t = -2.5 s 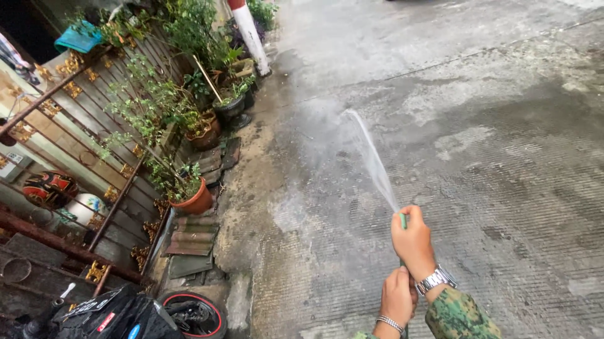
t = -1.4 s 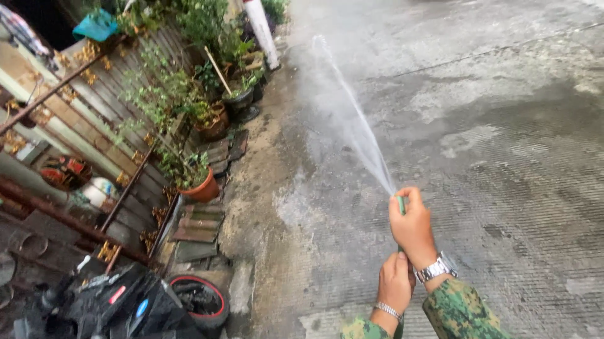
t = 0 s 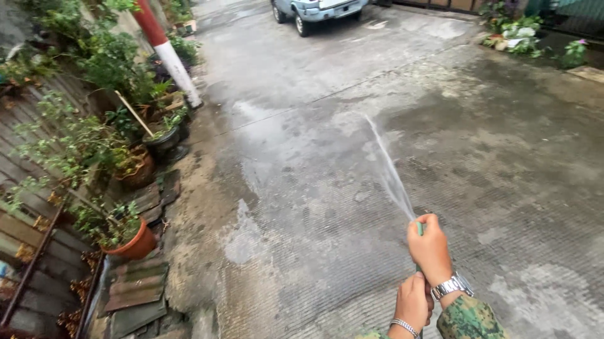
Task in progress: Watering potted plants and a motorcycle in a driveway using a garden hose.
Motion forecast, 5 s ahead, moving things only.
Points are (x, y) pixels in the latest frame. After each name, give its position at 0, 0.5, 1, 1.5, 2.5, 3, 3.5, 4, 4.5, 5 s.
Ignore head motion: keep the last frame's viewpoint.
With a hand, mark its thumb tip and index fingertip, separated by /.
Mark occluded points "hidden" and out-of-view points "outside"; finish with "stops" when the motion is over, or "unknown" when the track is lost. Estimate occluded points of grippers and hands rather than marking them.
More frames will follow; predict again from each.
green garden hose: (420, 230) (431, 227) (424, 227) (422, 223) (478, 229) (491, 237) (507, 265) (411, 315) outside outside
left hand: (418, 272)/(427, 291) (427, 270)/(437, 290) (426, 270)/(437, 286) (423, 267)/(431, 280) (467, 277)/(475, 294) (478, 286)/(482, 301) (496, 317)/(503, 338) outside outside outside
right hand: (413, 222)/(419, 222) (424, 219)/(431, 218) (417, 220)/(424, 218) (414, 215)/(419, 212) (472, 218)/(478, 219) (484, 226)/(489, 226) (501, 255)/(507, 256) (402, 315)/(407, 307) outside outside

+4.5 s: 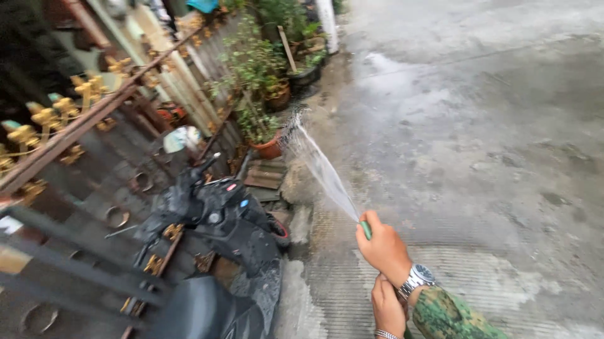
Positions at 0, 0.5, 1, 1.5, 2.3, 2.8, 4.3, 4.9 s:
green garden hose: (366, 231) (342, 229) (327, 214) (327, 207) (341, 180) (341, 169) (353, 169) (353, 167)
left hand: (383, 274)/(399, 276) (359, 271)/(375, 275) (346, 251)/(361, 253) (346, 241)/(361, 246) (360, 214)/(373, 221) (356, 200)/(371, 209) (372, 201)/(386, 200) (370, 197)/(385, 195)
right hand: (358, 226)/(363, 219) (332, 225)/(336, 218) (314, 209)/(318, 204) (316, 203)/(320, 198) (333, 175)/(337, 171) (333, 165)/(336, 161) (344, 164)/(347, 160) (343, 162)/(348, 159)

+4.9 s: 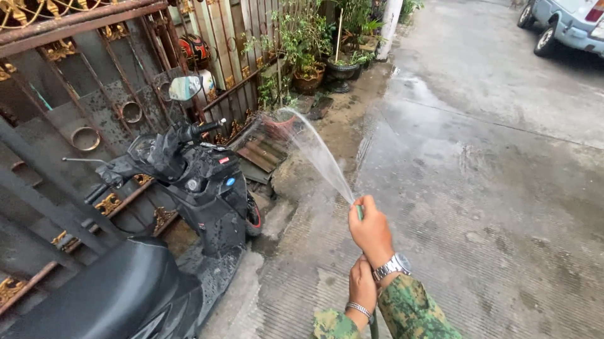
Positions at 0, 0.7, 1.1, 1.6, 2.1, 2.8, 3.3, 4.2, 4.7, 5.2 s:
green garden hose: (360, 213) (354, 209) (357, 205) (365, 202) (368, 198) (371, 197) (382, 200) (356, 224) stops
left hand: (363, 253)/(379, 257) (358, 250)/(373, 256) (357, 247)/(372, 257) (360, 244)/(375, 254) (364, 241)/(376, 251) (365, 238)/(377, 255) (373, 241)/(383, 257) (359, 266)/(373, 278) stops
right hand: (352, 206)/(358, 204) (347, 202)/(352, 200) (350, 197)/(355, 196) (356, 193)/(362, 191) (361, 189)/(367, 187) (363, 188)/(369, 187) (376, 189)/(381, 190) (350, 217)/(355, 216) (346, 222)/(351, 220) (347, 222)/(352, 219)

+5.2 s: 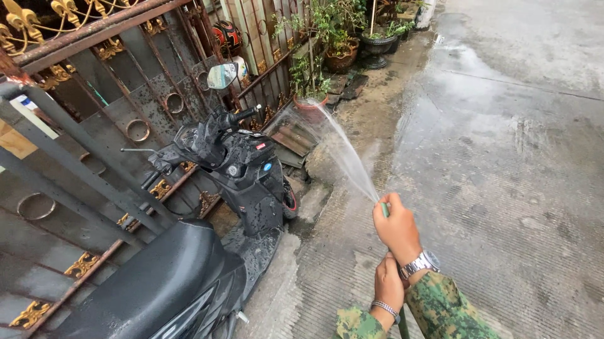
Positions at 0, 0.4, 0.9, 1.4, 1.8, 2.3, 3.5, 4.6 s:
green garden hose: (385, 211) (385, 210) (387, 209) (394, 205) (393, 208) (410, 211) (421, 211) (427, 197)
left hand: (389, 252)/(405, 263) (389, 250)/(406, 260) (392, 250)/(410, 257) (397, 247)/(411, 262) (397, 251)/(412, 267) (409, 253)/(420, 272) (417, 253)/(429, 274) (420, 239)/(429, 258)
right hand: (377, 204)/(383, 202) (376, 203)/(382, 201) (378, 203)/(385, 200) (386, 199)/(392, 195) (384, 202)/(391, 200) (400, 203)/(407, 201) (414, 203)/(420, 202) (421, 188)/(427, 187)

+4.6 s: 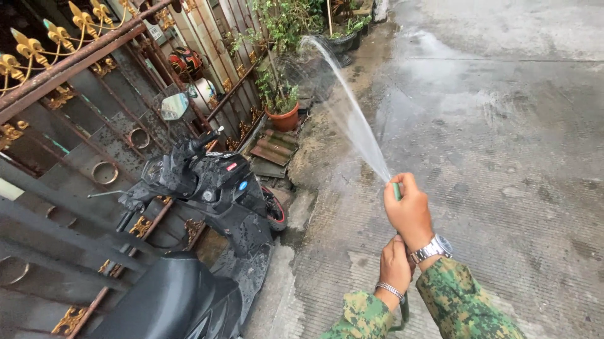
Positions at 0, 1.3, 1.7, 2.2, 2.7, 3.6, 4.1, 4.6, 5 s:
green garden hose: (396, 192) (384, 151) (395, 144) (402, 133) (405, 129) (409, 134) (407, 133) (408, 129) (409, 126)
left hand: (397, 234)/(410, 252) (386, 188)/(398, 197) (395, 180)/(405, 185) (403, 169)/(412, 180) (407, 164)/(415, 176) (411, 168)/(418, 181) (407, 168)/(415, 180) (408, 164)/(415, 175) (408, 160)/(415, 173)
right hand: (388, 185)/(394, 183) (378, 138)/(382, 137) (389, 129)/(393, 129) (399, 119)/(402, 119) (401, 117)/(405, 117) (406, 122)/(409, 122) (403, 118)/(406, 118) (404, 115)/(407, 114) (405, 111)/(409, 111)

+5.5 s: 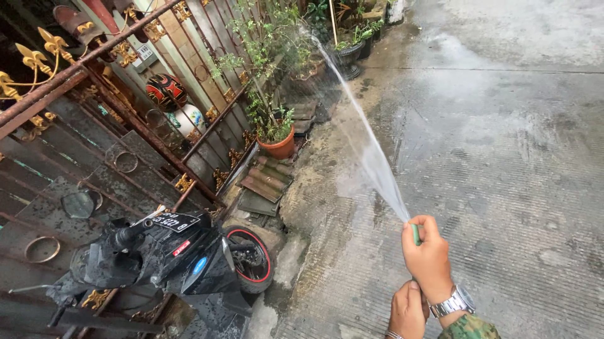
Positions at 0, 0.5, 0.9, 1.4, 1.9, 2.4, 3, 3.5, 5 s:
green garden hose: (416, 235) (426, 237) (426, 236) (426, 236) (426, 235) (427, 223) (416, 188) (415, 184) (412, 189)
left hand: (412, 281)/(421, 300) (420, 283)/(428, 303) (420, 281)/(429, 301) (421, 282)/(428, 301) (422, 280)/(429, 300) (422, 270)/(429, 288) (413, 233)/(423, 249) (413, 226)/(419, 233) (408, 229)/(419, 233)
right hand: (406, 226)/(411, 224) (416, 227)/(423, 227) (415, 225)/(422, 225) (416, 225)/(423, 225) (416, 224)/(423, 224) (417, 213)/(423, 212) (407, 179)/(413, 180) (407, 176)/(413, 176) (403, 181)/(409, 179)

